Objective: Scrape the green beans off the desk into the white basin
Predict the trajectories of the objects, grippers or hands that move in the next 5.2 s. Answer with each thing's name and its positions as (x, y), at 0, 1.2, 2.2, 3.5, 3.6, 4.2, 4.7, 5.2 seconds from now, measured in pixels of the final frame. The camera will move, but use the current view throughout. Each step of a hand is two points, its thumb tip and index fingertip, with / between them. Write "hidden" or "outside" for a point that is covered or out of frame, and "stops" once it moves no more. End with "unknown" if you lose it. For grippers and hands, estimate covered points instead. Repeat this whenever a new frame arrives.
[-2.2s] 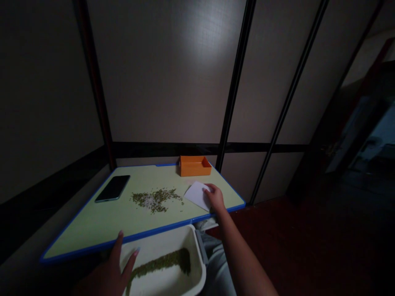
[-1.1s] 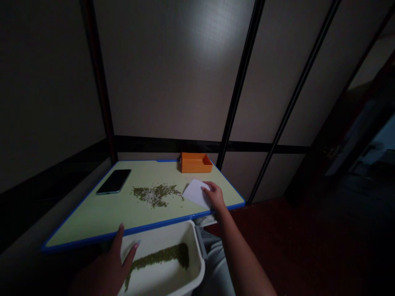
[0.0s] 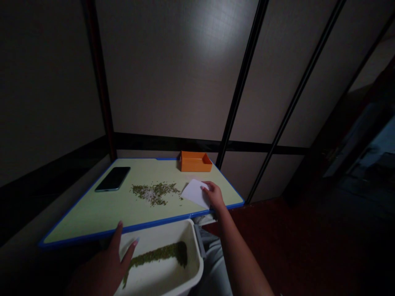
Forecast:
white paper card: (195, 192) (206, 183) (197, 191) stops
right hand: (202, 187)/(202, 184) (213, 181)/(213, 178) (204, 186)/(203, 182) stops

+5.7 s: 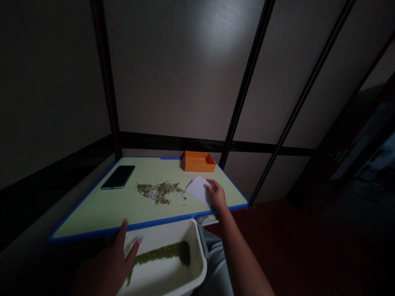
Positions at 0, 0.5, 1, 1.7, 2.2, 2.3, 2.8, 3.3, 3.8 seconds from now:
left hand: (134, 237)/(123, 224) (134, 237)/(124, 224) (134, 238)/(123, 225) (132, 238)/(122, 226) (132, 238)/(122, 225) (131, 239)/(121, 225) (134, 238)/(123, 225) (132, 237)/(123, 225) (139, 245)/(138, 221)

